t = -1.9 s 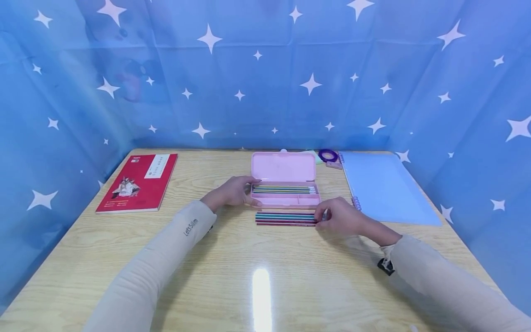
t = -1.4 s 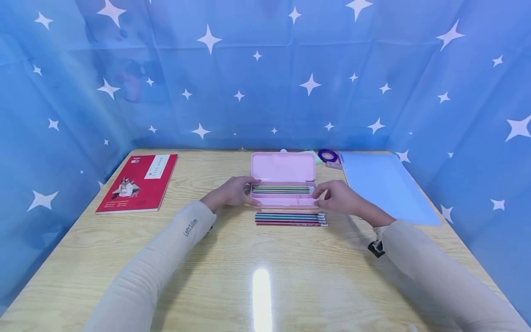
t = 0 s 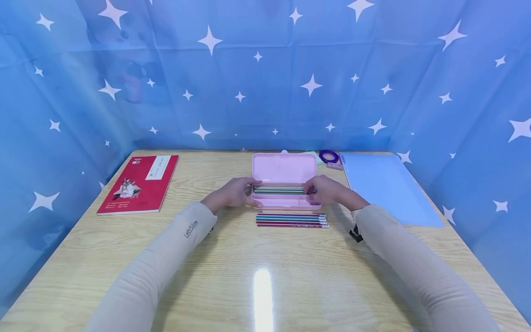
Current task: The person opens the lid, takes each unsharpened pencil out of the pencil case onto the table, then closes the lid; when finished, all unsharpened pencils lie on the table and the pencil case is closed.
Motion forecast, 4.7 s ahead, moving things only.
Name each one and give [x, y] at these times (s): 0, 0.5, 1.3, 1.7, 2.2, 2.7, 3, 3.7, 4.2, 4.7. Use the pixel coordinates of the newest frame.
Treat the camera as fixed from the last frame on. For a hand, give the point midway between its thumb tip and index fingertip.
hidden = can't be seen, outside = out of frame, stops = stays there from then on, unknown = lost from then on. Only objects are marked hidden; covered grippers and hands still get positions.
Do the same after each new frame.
green striped pencil: [285, 192] [286, 193] [291, 223] [293, 230] stops
right hand: [313, 197] [315, 195] [328, 225] [328, 233] [330, 231] [332, 232] [333, 231] [328, 217] [310, 198] [307, 199]

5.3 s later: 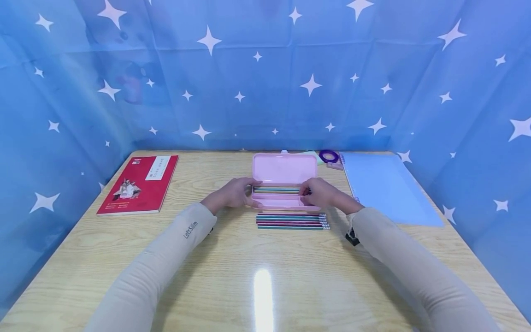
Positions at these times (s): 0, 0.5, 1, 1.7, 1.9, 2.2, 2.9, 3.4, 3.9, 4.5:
pink striped pencil: [285, 193] [285, 192] [285, 189] [291, 224] [294, 231] stops
right hand: [307, 198] [308, 197] [312, 194] [325, 225] [324, 233] [323, 234] [323, 233] [335, 230] [334, 228] [317, 201]

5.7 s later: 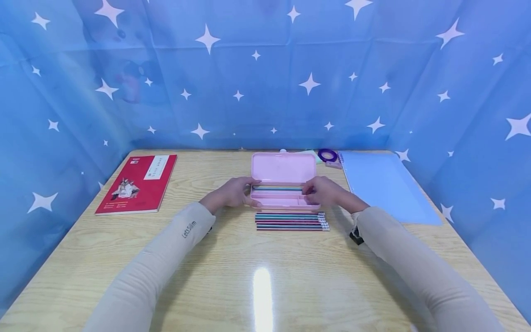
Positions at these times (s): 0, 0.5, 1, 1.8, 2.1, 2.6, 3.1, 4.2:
yellow striped pencil: [284, 188] [284, 187] [285, 192] [291, 217] [292, 228] [293, 231] stops
right hand: [311, 197] [312, 197] [315, 197] [326, 221] [327, 233] [328, 235] [330, 236] [323, 212]

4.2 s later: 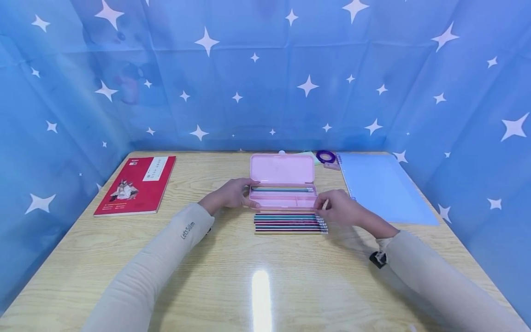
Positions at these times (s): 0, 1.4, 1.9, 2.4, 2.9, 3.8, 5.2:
teal striped pencil: [282, 191] [282, 192] [284, 193] [289, 209] [291, 232] [291, 237] [292, 236]
right hand: [322, 212] [306, 192] [312, 195] [319, 211] [322, 232] [319, 237] [308, 192]

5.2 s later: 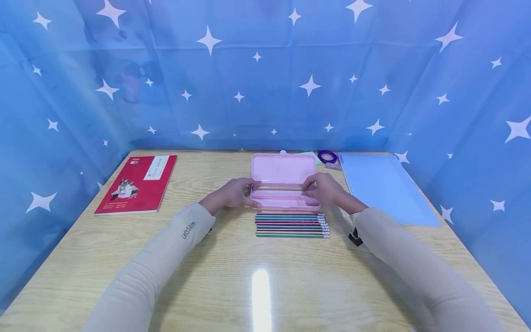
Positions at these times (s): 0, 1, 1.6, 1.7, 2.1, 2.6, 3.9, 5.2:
yellow striped pencil: [284, 189] [285, 191] [285, 190] [285, 193] [291, 208] [291, 229] [293, 239] [294, 239]
right hand: [309, 192] [309, 193] [314, 193] [316, 195] [323, 208] [326, 228] [324, 240] [326, 196]

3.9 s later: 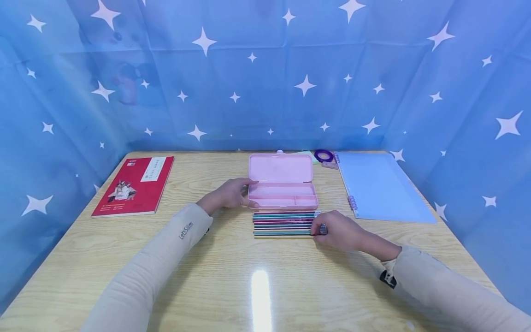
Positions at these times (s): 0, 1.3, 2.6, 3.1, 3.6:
right hand: [321, 238] [322, 194] [317, 188] [315, 193] unknown

